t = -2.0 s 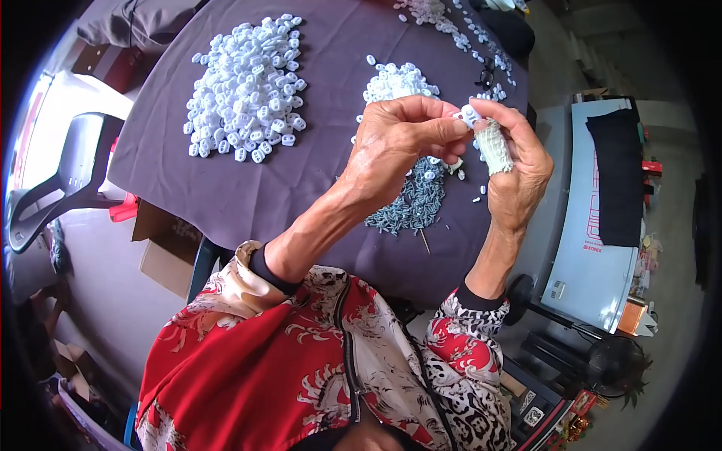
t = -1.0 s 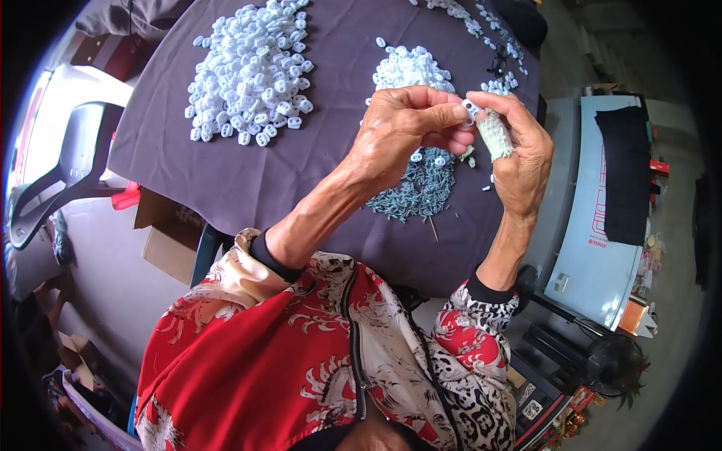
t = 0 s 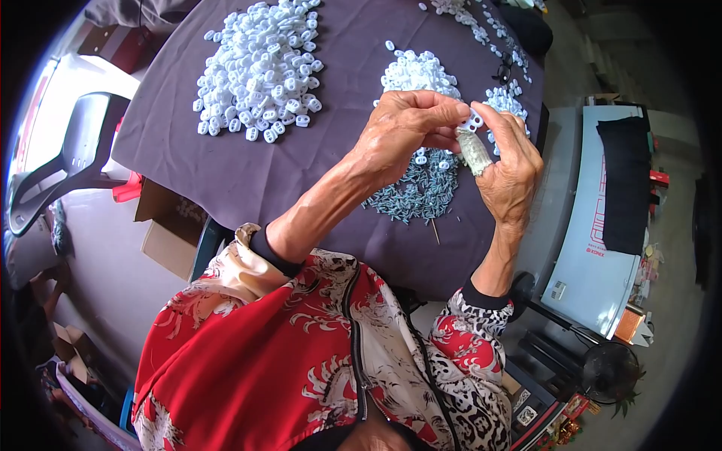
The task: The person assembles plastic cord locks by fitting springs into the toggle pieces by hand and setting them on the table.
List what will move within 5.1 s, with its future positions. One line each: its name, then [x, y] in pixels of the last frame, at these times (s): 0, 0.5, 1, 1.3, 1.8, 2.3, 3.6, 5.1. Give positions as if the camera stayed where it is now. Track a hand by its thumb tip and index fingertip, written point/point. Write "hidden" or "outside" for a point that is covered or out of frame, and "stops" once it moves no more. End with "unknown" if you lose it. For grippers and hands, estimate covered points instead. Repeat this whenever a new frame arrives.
white oval cord lock housing: [474, 120] [475, 119] [470, 124] [469, 128] [466, 138] [469, 144] [483, 130] [492, 127]
left hand: [465, 108]/[466, 116] [463, 107]/[463, 116] [463, 116]/[463, 124] [460, 122]/[460, 129] [459, 121]/[460, 132] [468, 128]/[465, 139] [470, 136]/[469, 139] [467, 137]/[466, 138]
right hand: [471, 134]/[479, 104] [470, 136]/[477, 105] [461, 140]/[471, 110] [459, 143]/[471, 112] [463, 148]/[471, 120] [469, 151]/[476, 128] [495, 143]/[491, 130] [499, 140]/[494, 130]

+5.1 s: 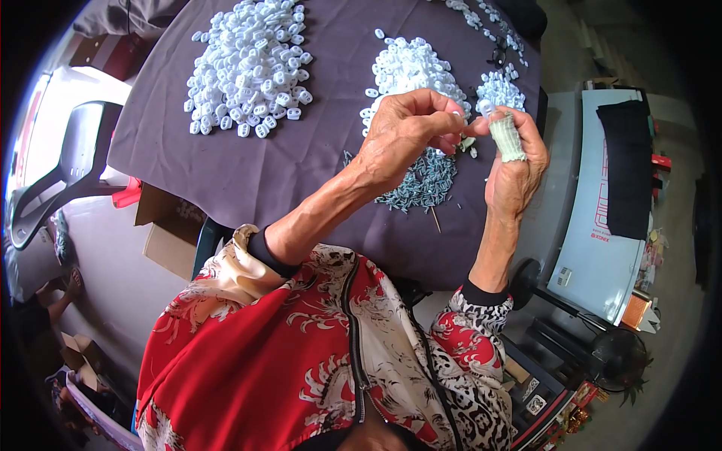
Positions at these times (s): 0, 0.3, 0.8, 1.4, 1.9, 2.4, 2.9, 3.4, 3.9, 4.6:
white oval cord lock housing: [486, 109] [478, 108] [474, 106] [467, 111] [461, 108] [462, 112] [463, 118] [464, 120] [463, 124] [369, 54]
left hand: [461, 120]/[460, 121] [461, 116]/[461, 119] [462, 115]/[460, 117] [465, 118]/[462, 117] [456, 107]/[456, 113] [448, 100]/[452, 110] [454, 106]/[459, 115] [452, 108]/[456, 116] [450, 112]/[455, 119] [357, 49]/[364, 56]
right hand: [494, 122]/[488, 112] [488, 122]/[482, 110] [484, 121]/[479, 109] [477, 122]/[473, 114] [464, 124]/[466, 114] [456, 125]/[463, 97] [460, 129]/[465, 101] [460, 130]/[466, 106] [461, 131]/[464, 110] [442, 141]/[448, 118]

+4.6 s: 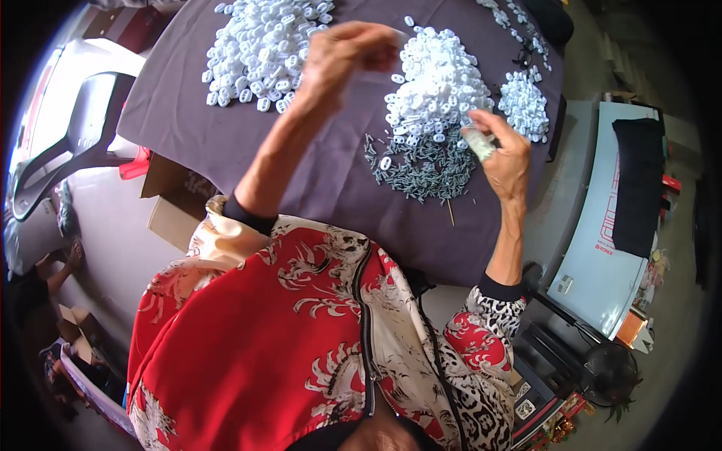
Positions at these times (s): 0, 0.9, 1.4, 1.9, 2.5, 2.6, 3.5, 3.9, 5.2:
white oval cord lock housing: [399, 38] [387, 76] [286, 33] hidden hidden hidden hidden hidden hidden
small metal spring: hidden hidden hidden hidden [431, 141] [432, 141] [438, 145] [438, 147] [421, 161]
left hand: [388, 32]/[394, 40] [378, 77]/[383, 71] [284, 40]/[284, 28] [424, 153]/[418, 155] [426, 140]/[426, 146] [426, 139]/[426, 145] [434, 140]/[430, 149] [432, 144]/[428, 153] [385, 121]/[383, 115]
right hand: [465, 133]/[472, 111] [420, 168]/[414, 158] [430, 167]/[419, 159] [435, 157]/[434, 151] [438, 142]/[435, 140] [438, 142]/[436, 140] [446, 148]/[445, 142] [452, 150]/[448, 141] [426, 161]/[427, 157]

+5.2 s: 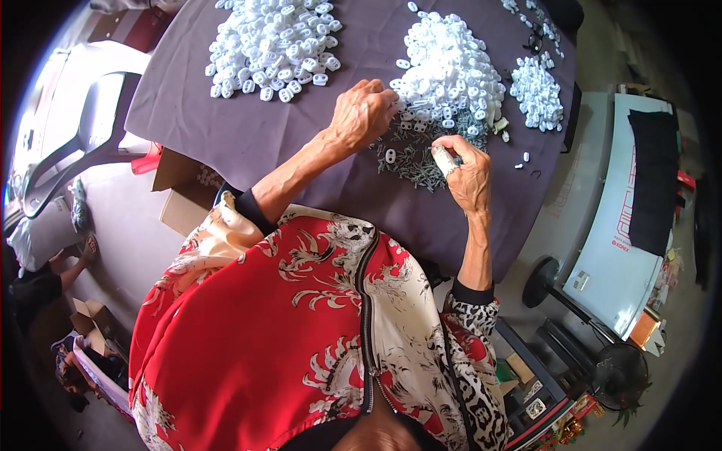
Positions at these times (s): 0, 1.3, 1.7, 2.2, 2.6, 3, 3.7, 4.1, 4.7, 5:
small metal spring: [432, 149] hidden [432, 154] [430, 154] [427, 154] [442, 121] hidden hidden [523, 94] [542, 114]
small white cord lock plunger: hidden hidden hidden hidden hidden [423, 100] [449, 99] [479, 95] [512, 85] [533, 108]
left hand: [395, 108]/[392, 102] [404, 104]/[399, 100] [395, 141]/[405, 127] [391, 117]/[393, 107] [393, 109]/[396, 101] [420, 98]/[419, 96] [447, 103]/[444, 94] [477, 99]/[472, 88] [511, 88]/[516, 81] [529, 111]/[530, 107]

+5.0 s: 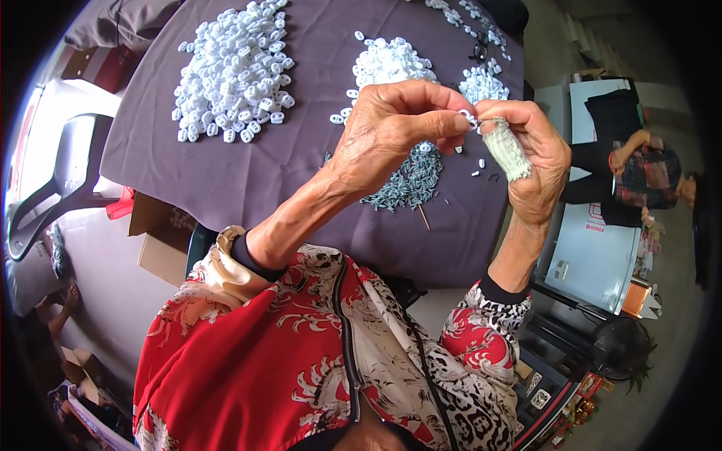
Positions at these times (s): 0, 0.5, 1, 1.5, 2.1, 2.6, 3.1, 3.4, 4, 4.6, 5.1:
small metal spring: [477, 121] [472, 125] [468, 125] [455, 104] [411, 29] [403, 47] [441, 94] [450, 90] stops
small white cord lock plunger: [468, 117] [465, 126] [464, 128] [448, 113] [405, 38] [396, 55] [432, 98] [439, 97] [442, 103] stops
white oval cord lock housing: hidden hidden hidden hidden hidden [405, 129] [470, 112] [476, 115] [456, 108] [469, 91] [464, 87]
left hand: [463, 121]/[465, 117] [460, 130]/[464, 123] [454, 131]/[458, 120] [442, 112]/[443, 108] [399, 35]/[403, 39] [397, 57]/[400, 56] [428, 93]/[430, 96] [435, 96]/[435, 94] [441, 105]/[442, 102] stops
right hand: [487, 126]/[489, 117] [482, 131]/[485, 119] [474, 133]/[482, 121] [472, 115]/[467, 101] [369, 150]/[369, 141] [409, 131]/[408, 126] [481, 120]/[474, 95] [484, 121]/[481, 105] [470, 126]/[474, 106] [481, 104]/[480, 76] [473, 105]/[477, 73]

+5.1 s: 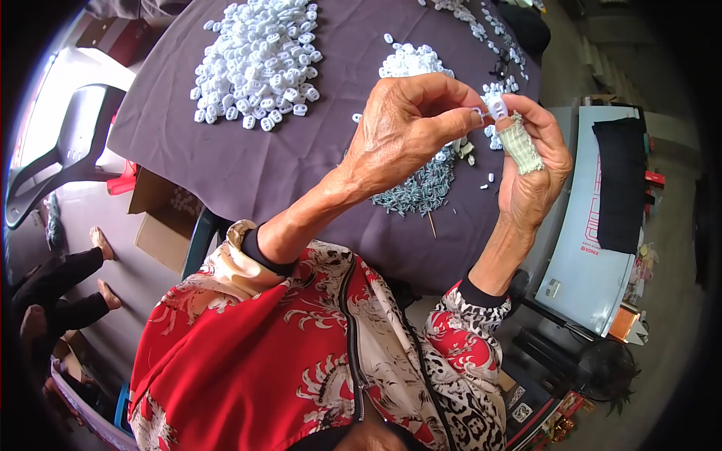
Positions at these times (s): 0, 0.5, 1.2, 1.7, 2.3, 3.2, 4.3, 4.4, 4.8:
white oval cord lock housing: [496, 107] [491, 108] [474, 106] [470, 104] [471, 111] [467, 117] [468, 125] stops
left hand: [474, 120]/[474, 113] [475, 117]/[471, 107] [468, 107]/[468, 107] [458, 94]/[459, 104] [461, 106]/[462, 105] [459, 109]/[457, 111] [460, 113]/[462, 118] [461, 113]/[463, 119] [461, 119]/[461, 124]
right hand: [503, 126]/[510, 96] [492, 126]/[501, 97] [481, 124]/[486, 100] [470, 119]/[480, 94] [476, 127]/[481, 101] [459, 132]/[471, 102] [470, 138]/[474, 114] [472, 139]/[474, 115] [469, 142]/[472, 119]

